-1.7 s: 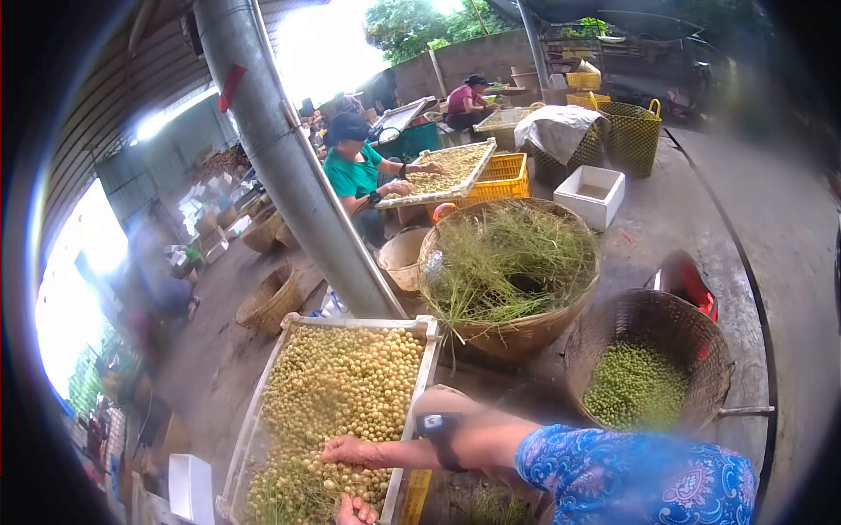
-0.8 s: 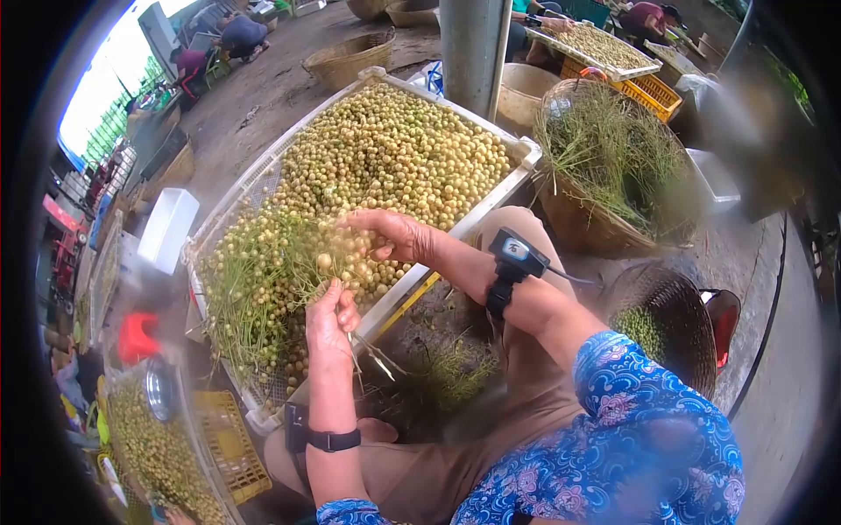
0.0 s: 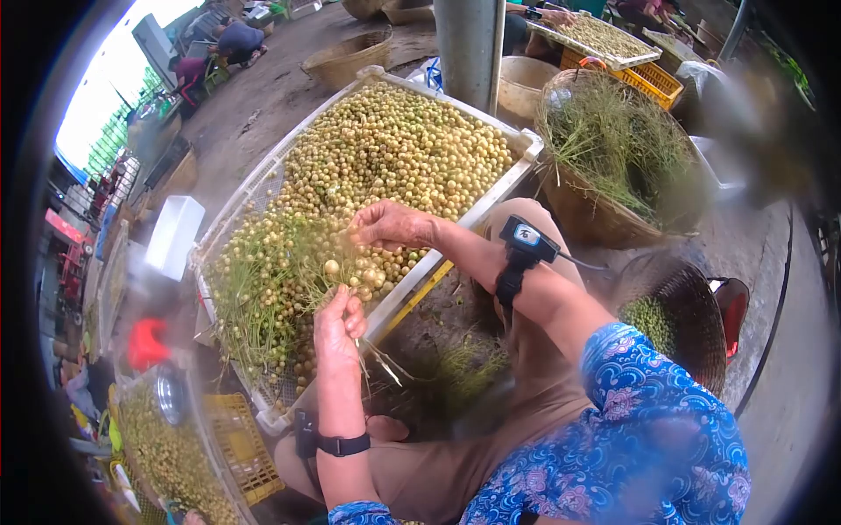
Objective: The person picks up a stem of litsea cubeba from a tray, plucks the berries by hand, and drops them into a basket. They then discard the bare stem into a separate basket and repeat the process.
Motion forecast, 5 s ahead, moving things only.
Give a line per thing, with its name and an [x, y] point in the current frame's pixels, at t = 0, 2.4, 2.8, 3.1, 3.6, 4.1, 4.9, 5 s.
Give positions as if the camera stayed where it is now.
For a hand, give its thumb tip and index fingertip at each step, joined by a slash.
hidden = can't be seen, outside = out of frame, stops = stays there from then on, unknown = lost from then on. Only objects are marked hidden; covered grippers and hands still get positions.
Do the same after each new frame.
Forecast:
bunch of litsea cubeba stems with berries: [339, 273] hidden [346, 276] [332, 274] [338, 278] [330, 282] [322, 288] [323, 288]

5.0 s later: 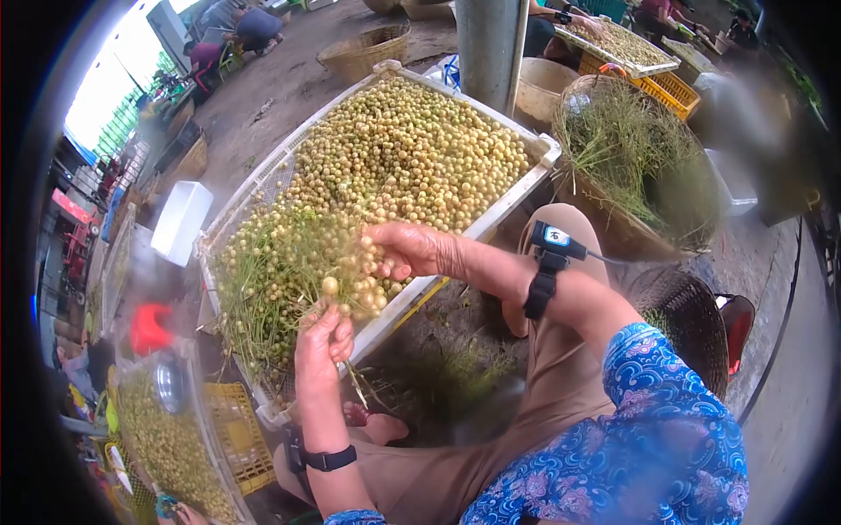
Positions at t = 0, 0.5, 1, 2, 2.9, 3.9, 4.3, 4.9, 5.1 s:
left hand: [332, 305]/[337, 309] [349, 302]/[349, 307] [342, 300]/[345, 305] [340, 297]/[345, 303] [322, 312]/[325, 321] unknown
right hand: [362, 235]/[355, 250] [373, 241]/[373, 242] [394, 208]/[392, 210] [368, 251]/[366, 254] [357, 169]/[351, 166] unknown

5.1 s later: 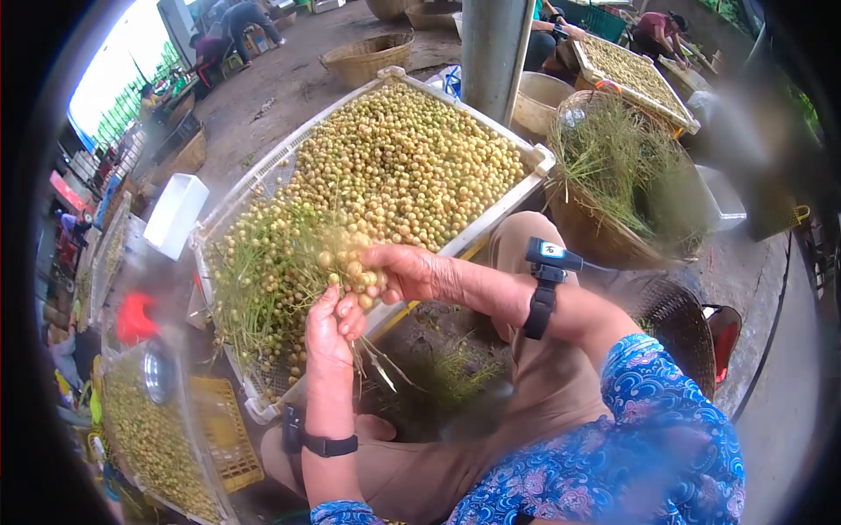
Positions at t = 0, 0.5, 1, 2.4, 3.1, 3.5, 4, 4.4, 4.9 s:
bunch of litsea cubeba stems with berries: [340, 272] [325, 223] [327, 232] [329, 254] [329, 256] [333, 255] [327, 247] [329, 243] [326, 251]
left hand: [331, 282]/[341, 286] [322, 233]/[333, 239] [327, 239]/[336, 246] [325, 261]/[336, 268] [322, 268]/[332, 273] [325, 262]/[336, 267] [334, 250]/[341, 260] [333, 245]/[340, 251] [334, 257]/[340, 266]
right hand: [360, 257]/[349, 259] [344, 217]/[338, 219] [349, 224]/[345, 230] [343, 226]/[341, 228] [360, 203]/[364, 194] [370, 190]/[372, 194] [344, 239]/[346, 233] [350, 217]/[353, 220] [351, 224]/[359, 230]

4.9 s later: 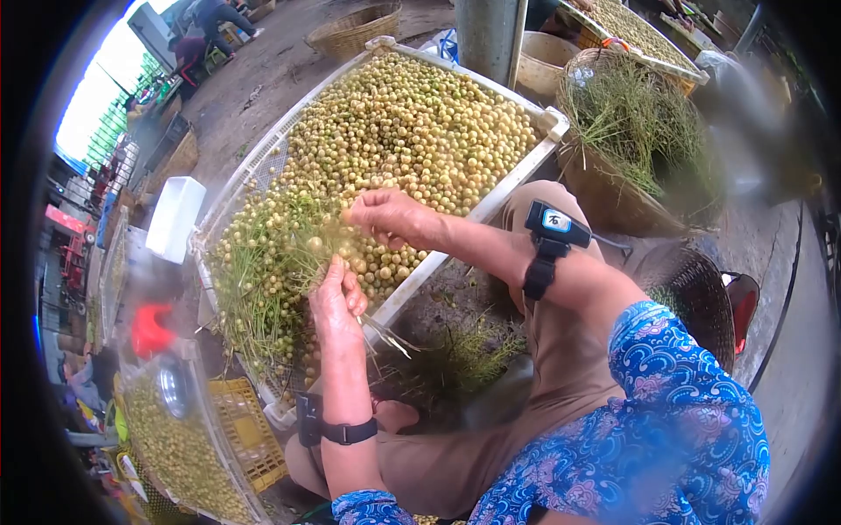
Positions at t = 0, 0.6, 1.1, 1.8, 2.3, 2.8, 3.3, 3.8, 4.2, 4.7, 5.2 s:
bunch of litsea cubeba stems with berries: [326, 249] [318, 257] [322, 252] [318, 256] [322, 250] [324, 257] [326, 267] [330, 265] stops
left hand: [335, 254]/[342, 264] [326, 258]/[333, 268] [331, 257]/[337, 270] [327, 262]/[331, 268] [330, 260]/[334, 266] [326, 268]/[337, 278] [343, 278]/[346, 284] [338, 278]/[349, 289] [343, 282]/[349, 285] [332, 275]/[346, 288] [332, 277]/[347, 289]
right hand: [349, 217]/[360, 222] [349, 223]/[359, 233] [349, 246]/[361, 257] [357, 223]/[362, 232] [347, 252]/[356, 257] [353, 180]/[357, 174] [345, 240]/[346, 234] [356, 224]/[350, 230] [357, 229]/[342, 237] [356, 212]/[350, 219] [365, 189]/[371, 203]

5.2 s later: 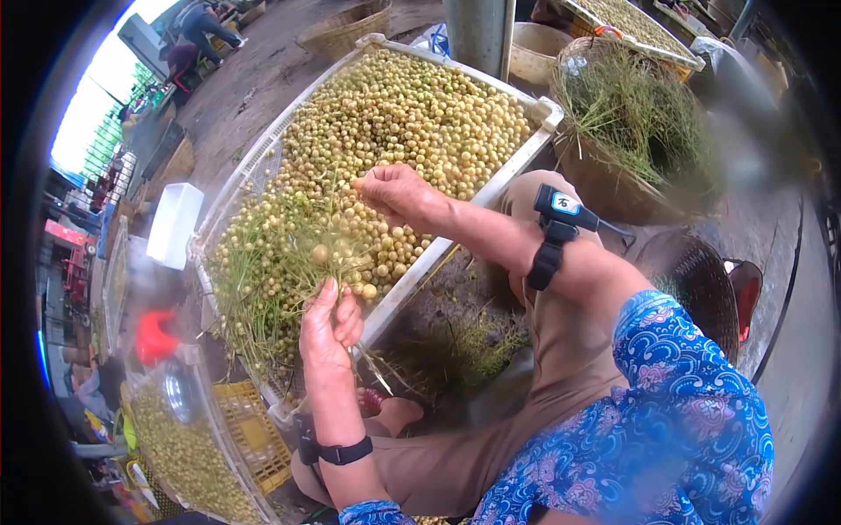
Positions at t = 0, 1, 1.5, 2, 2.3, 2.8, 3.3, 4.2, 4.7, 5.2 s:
left hand: [326, 277]/[342, 289] [322, 278]/[341, 288] [329, 277]/[348, 289] [322, 275]/[334, 283] [333, 274]/[341, 280] [344, 281]/[335, 276] [319, 281]/[334, 287] [340, 273]/[367, 279] [317, 278]/[346, 285] [320, 282]/[349, 285]
right hand: [356, 188]/[362, 201] [344, 265]/[336, 265] [340, 232]/[345, 239] [340, 235]/[343, 239] [344, 256]/[343, 241] [354, 265]/[354, 268] [362, 207]/[358, 222] [345, 205]/[348, 206] [330, 199]/[332, 197] [350, 147]/[351, 142]

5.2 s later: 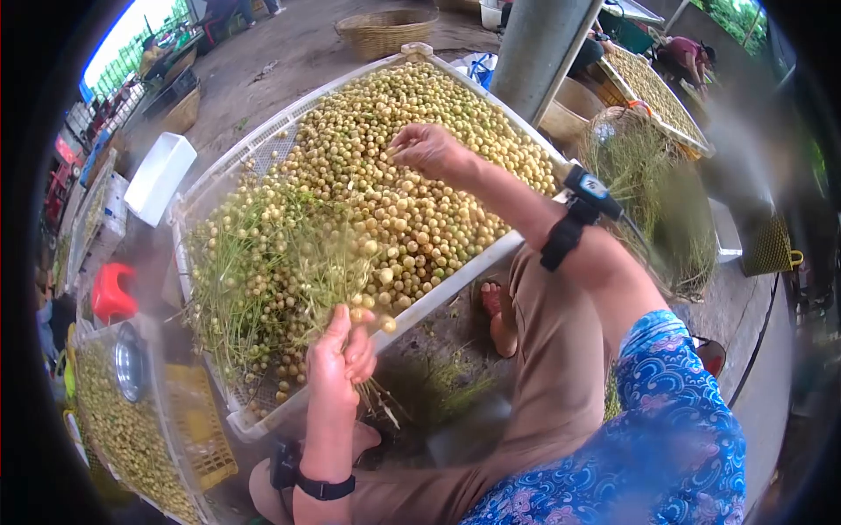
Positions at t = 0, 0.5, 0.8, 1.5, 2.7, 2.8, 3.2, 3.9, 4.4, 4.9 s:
bunch of litsea cubeba stems with berries: [340, 297] [300, 299] [288, 308] [280, 304] [331, 304] [333, 301] [336, 299] [321, 303] hidden hidden
left hand: [334, 305]/[366, 316] [280, 311]/[311, 319] [267, 321]/[300, 328] [262, 317]/[291, 318] [314, 300]/[337, 304] [316, 299]/[337, 302] [320, 301]/[342, 304] [308, 307]/[330, 314] [319, 304]/[344, 326] [335, 307]/[362, 335]
right hand: [390, 160]/[391, 155] [361, 158]/[366, 156] [370, 161]/[370, 160] [369, 134]/[368, 145] [374, 310]/[351, 310] [372, 323]/[350, 309] [365, 302]/[357, 304] [366, 292]/[355, 292] [361, 337]/[353, 327] [381, 322]/[382, 326]

